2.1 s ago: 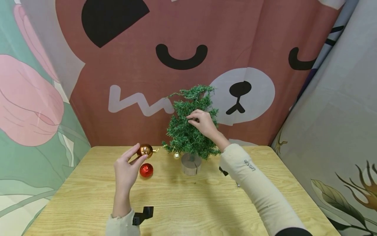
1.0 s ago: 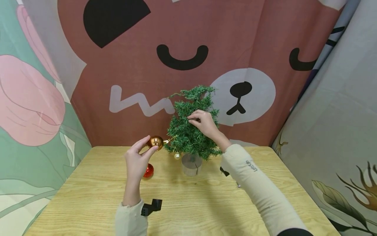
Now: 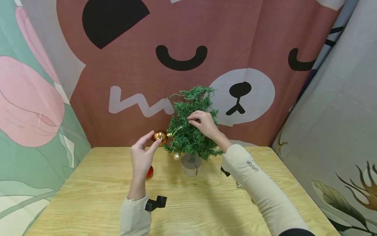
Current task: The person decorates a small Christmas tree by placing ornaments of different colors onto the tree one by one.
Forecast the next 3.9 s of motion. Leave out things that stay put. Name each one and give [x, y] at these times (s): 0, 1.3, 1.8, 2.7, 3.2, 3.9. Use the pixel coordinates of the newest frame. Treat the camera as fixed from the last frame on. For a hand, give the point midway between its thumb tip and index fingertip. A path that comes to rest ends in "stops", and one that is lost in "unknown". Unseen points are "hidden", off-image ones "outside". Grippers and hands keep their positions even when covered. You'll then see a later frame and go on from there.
shiny copper ball ornament: [160, 138] [168, 131] [170, 131] [166, 129] [167, 130] [169, 122]
left hand: [159, 136] [166, 128] [169, 128] [164, 127] [166, 127] [169, 120]
right hand: [189, 120] [185, 118] [178, 123] [185, 124] [185, 126] [183, 119]

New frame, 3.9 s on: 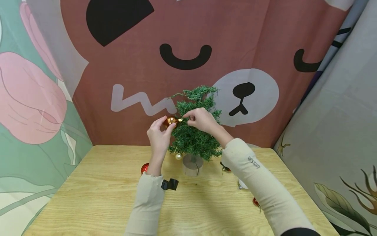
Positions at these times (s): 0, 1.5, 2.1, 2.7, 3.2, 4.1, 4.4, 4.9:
shiny copper ball ornament: [172, 122] [176, 128] [178, 134] [180, 135] [181, 135] [187, 137] stops
left hand: [172, 119] [178, 125] [180, 131] [182, 135] [182, 134] [178, 137] [177, 139] [175, 143]
right hand: [186, 119] [190, 119] [190, 119] [190, 119] [189, 119] [186, 108] [186, 101] [188, 91]

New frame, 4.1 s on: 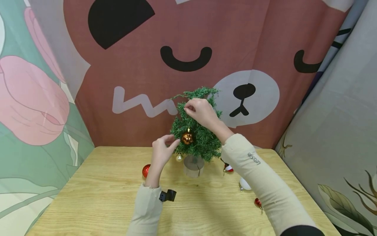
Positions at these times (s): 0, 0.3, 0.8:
right hand: [186, 109] [186, 103] [188, 93]

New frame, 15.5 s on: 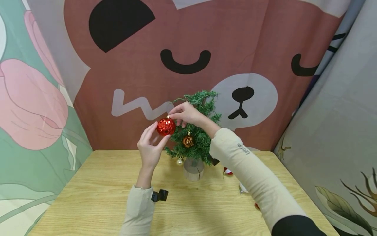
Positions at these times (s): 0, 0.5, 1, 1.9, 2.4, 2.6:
left hand: [164, 129] [163, 130] [162, 132] [164, 130] [164, 123] [164, 121]
right hand: [170, 116] [173, 118] [175, 120] [170, 112] [168, 107] [168, 106]

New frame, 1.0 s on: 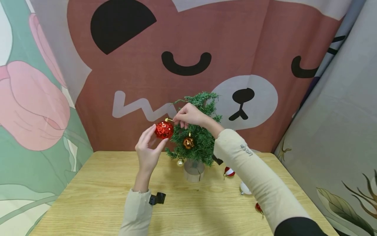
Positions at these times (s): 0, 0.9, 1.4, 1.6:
large faceted red ball ornament: [164, 130] [166, 129] [165, 122] [165, 120]
left hand: [163, 133] [165, 131] [165, 124] [165, 122]
right hand: [176, 121] [171, 113] [169, 108] [169, 107]

